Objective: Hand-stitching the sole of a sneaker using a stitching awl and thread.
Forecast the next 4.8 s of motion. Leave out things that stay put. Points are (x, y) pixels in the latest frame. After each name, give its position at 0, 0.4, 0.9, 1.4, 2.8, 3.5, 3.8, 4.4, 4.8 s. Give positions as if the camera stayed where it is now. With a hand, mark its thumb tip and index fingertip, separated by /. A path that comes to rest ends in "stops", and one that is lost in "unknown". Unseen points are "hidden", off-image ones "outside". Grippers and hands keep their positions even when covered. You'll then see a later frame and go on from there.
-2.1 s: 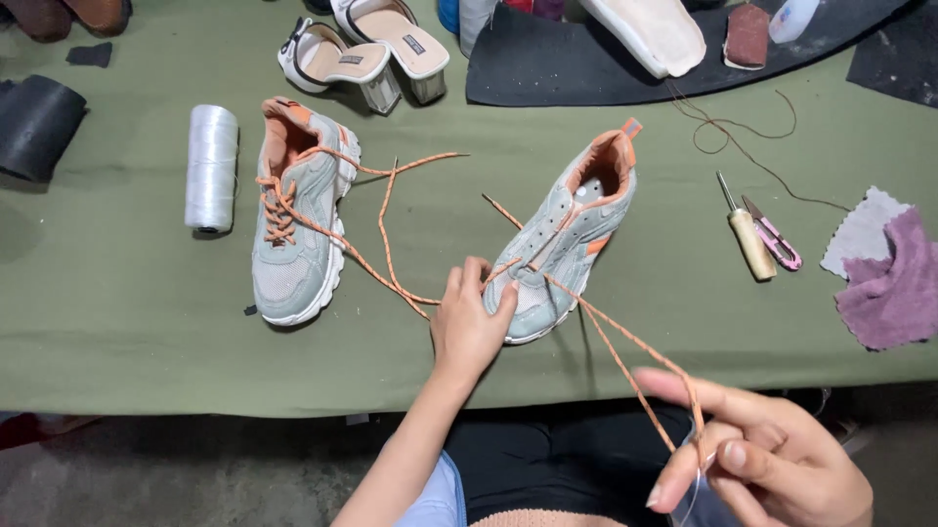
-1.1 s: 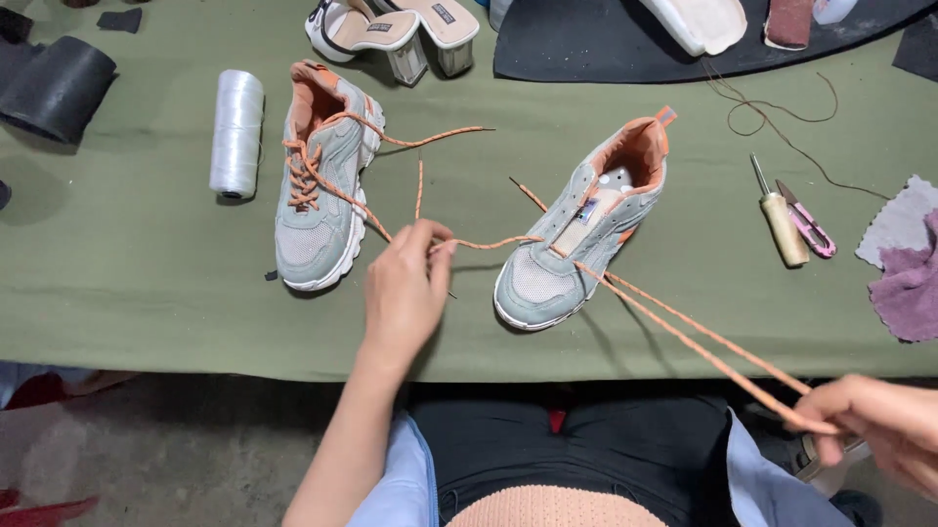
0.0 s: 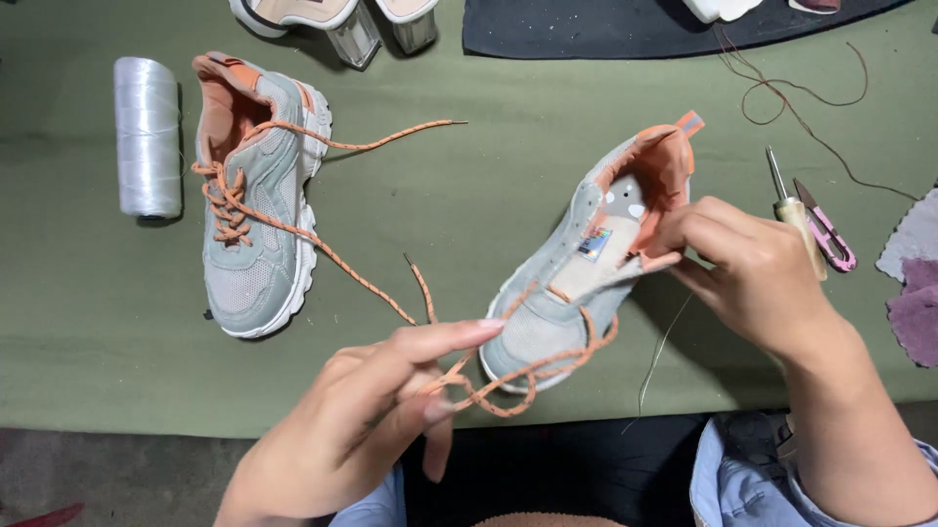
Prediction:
grey and orange sneaker, mostly unlaced: (594, 256) (608, 272) (636, 261) (626, 236) (560, 253) (573, 261) (576, 266) (565, 256) (560, 269)
orange shoelace: (498, 384) (303, 386) (366, 257) stops
short piece of white thread: (660, 348) (664, 348) (670, 360) (674, 362) (663, 392) (854, 163) (749, 182) (575, 214) (781, 148)
left hand: (443, 389)/(494, 328) (42, 406)/(102, 404) (635, 258)/(664, 224) (607, 383)/(605, 388) (513, 306)/(521, 303) (533, 279)/(564, 251) (533, 280)/(553, 266) (546, 304)/(552, 287) (524, 309)/(545, 307)
right hand: (651, 254)/(657, 253) (664, 265)/(660, 265) (648, 300)/(654, 265) (666, 268)/(667, 272) (654, 296)/(677, 238) outside unknown

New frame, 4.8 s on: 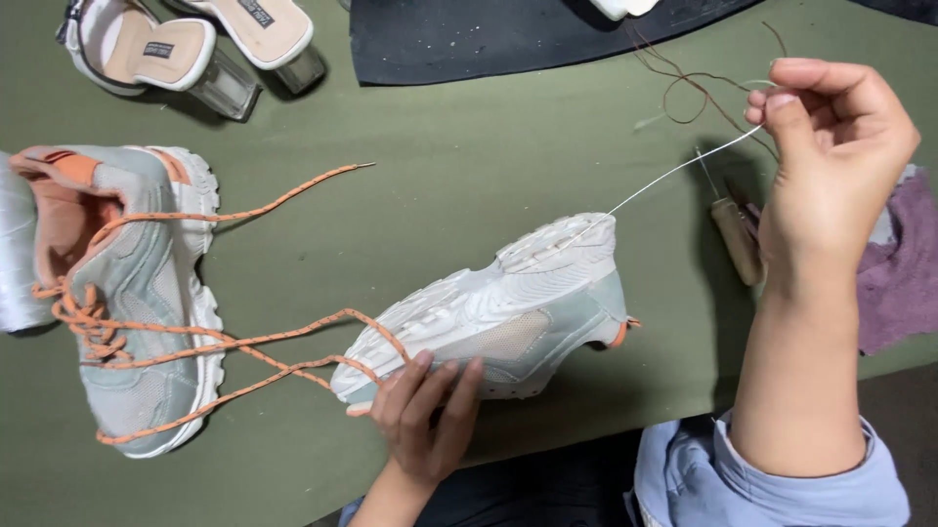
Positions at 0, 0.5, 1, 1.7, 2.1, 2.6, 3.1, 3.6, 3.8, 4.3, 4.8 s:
grey and orange sneaker, mostly unlaced: (491, 315) (496, 321) (470, 253) (459, 261) (470, 256) (463, 254) (469, 252) (474, 261) (470, 257) (431, 294) (431, 294)
short piece of white thread: (696, 158) (712, 148) (712, 148) hidden hidden (825, 138) (803, 98) (530, 4) (413, 169) stops
wooden-handled stitching awl: (733, 231) (722, 219) (721, 302) (609, 264) (761, 222) (926, 176) (906, 62) (697, 52) (540, 44) (582, 1) (632, 13)
left hand: (458, 366)/(478, 364) (466, 366)/(475, 366) (397, 262)/(393, 262) (386, 282)/(390, 262) (398, 275)/(394, 256) (395, 282)/(393, 257) (394, 284)/(396, 258) (394, 287)/(394, 261) (395, 289)/(392, 261) (813, 385)/(876, 492) outside
right hand: (779, 98)/(782, 75) (710, 229)/(724, 196) (720, 302)/(719, 260) (639, 304)/(615, 253) unknown

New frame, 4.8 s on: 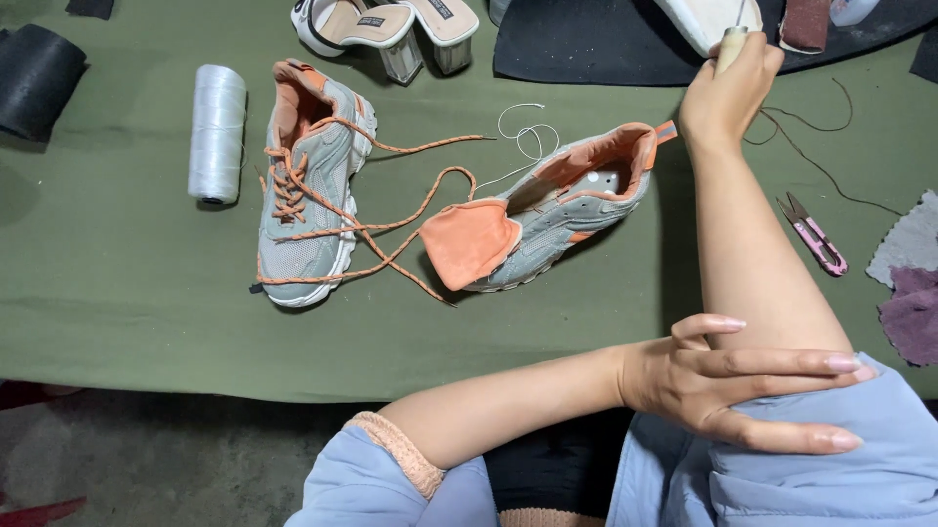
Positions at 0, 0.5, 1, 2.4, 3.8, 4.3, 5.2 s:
grey and orange sneaker, mostly unlaced: (545, 208) (545, 208) (545, 208) (617, 284) (617, 291) (603, 217) (568, 228)
wooden-handled stitching awl: (731, 47) (856, 47) hidden (699, 366) hidden hidden (543, 224)
left hand: (840, 432)/(850, 438) (765, 398)/(792, 340) (835, 471)/(853, 438) (567, 331)/(571, 297) (566, 330)/(565, 299) (524, 235)/(527, 205) (502, 210)/(506, 213)
right hand: (721, 68)/(728, 49) (831, 55)/(835, 48) (786, 3)/outside (706, 378)/(704, 355) (579, 375)/(585, 358) (582, 285)/(573, 258) (589, 270)/(562, 235)

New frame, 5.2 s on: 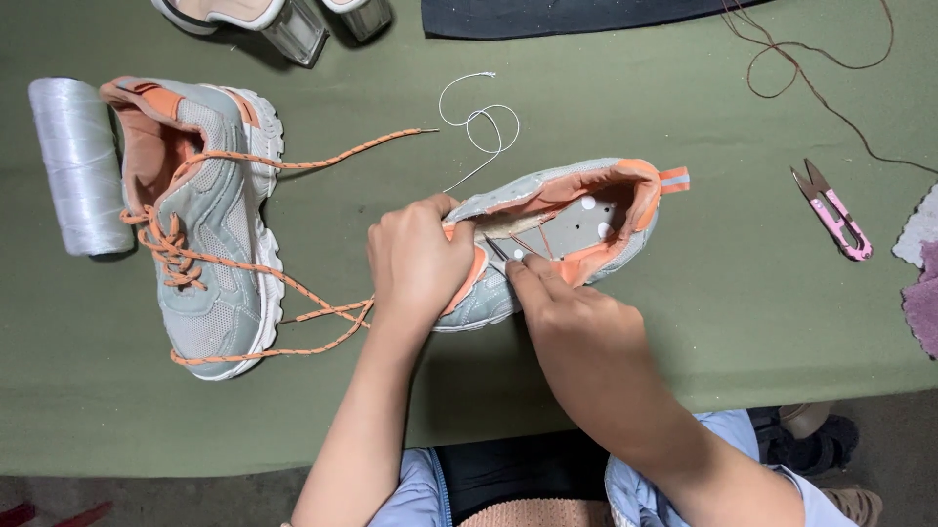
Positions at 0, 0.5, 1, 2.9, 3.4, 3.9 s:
grey and orange sneaker, mostly unlaced: (535, 237) (537, 238) (537, 236) (587, 338) (591, 339) (580, 309)
left hand: (452, 230)/(460, 225) (452, 231)/(460, 225) (453, 238)/(462, 232) (538, 382)/(515, 341) (524, 395)/(499, 351) (500, 371)/(473, 332)
right hand: (560, 305)/(523, 267) (558, 307)/(520, 267) (580, 292)/(540, 305) unknown

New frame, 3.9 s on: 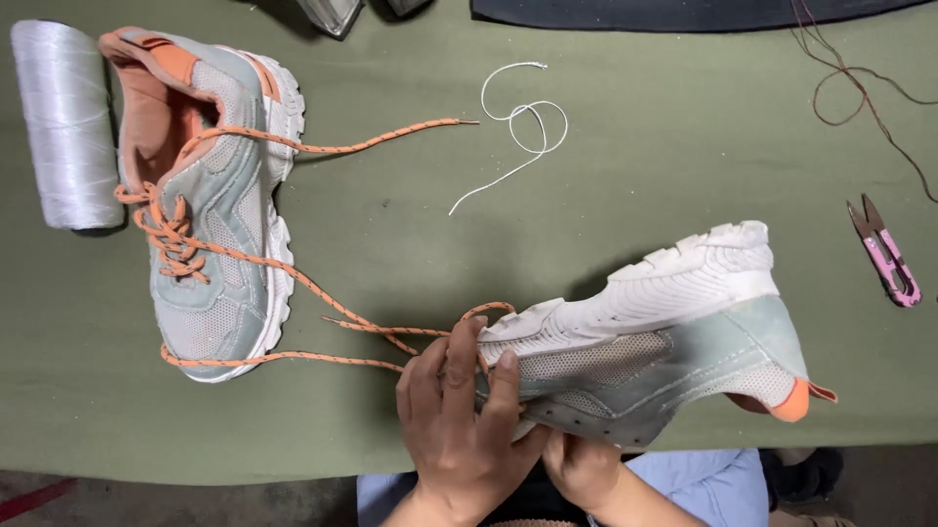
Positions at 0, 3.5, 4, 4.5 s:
grey and orange sneaker, mostly unlaced: (630, 344) (708, 407) (729, 441) (724, 432)
left hand: (533, 404)/(507, 359) (552, 443)/(546, 397) (549, 459)/(543, 400) (542, 434)/(538, 382)

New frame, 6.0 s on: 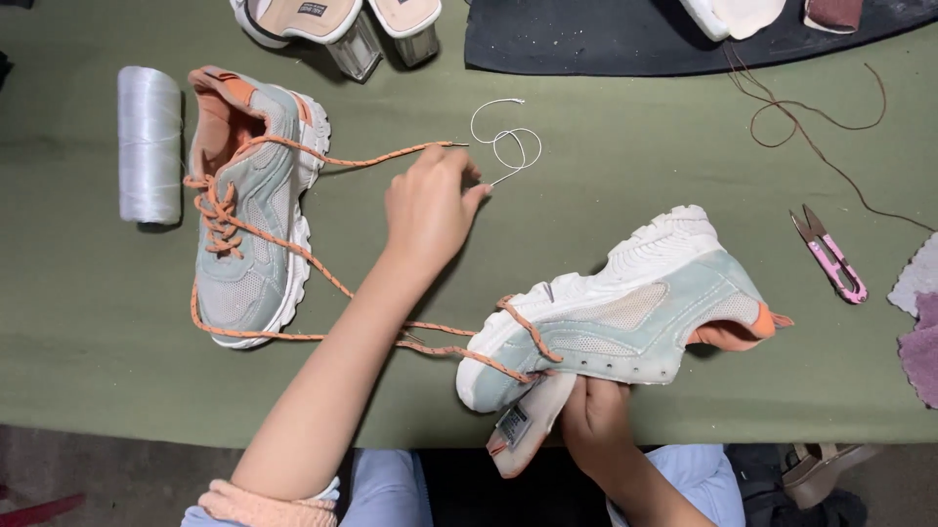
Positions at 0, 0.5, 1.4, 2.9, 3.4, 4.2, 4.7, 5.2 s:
grey and orange sneaker, mostly unlaced: (616, 315) (619, 322) (642, 335) (640, 343) (640, 335) (644, 335) (654, 337) (651, 339)
short piece of white thread: (509, 146) (531, 169) (551, 223) (542, 262) (523, 269) (516, 275) (523, 286) (516, 310)
wooden-handled stitching awl: (550, 293) (558, 300) (564, 308) (590, 337) stops
left hand: (485, 190)/(467, 182) (544, 262)/(539, 261) (529, 337)/(550, 321) (513, 397)/(506, 347) (573, 355)/(584, 331) (561, 348)/(552, 329) (565, 347)/(546, 356) (558, 371)/(549, 387)
right hand: (576, 368)/(554, 355) (582, 379)/(567, 349) (575, 399)/(572, 366) (623, 362)/(626, 331) (605, 352)/(603, 333) (601, 347)/(601, 323) (598, 345)/(599, 327) (591, 349)/(593, 331)

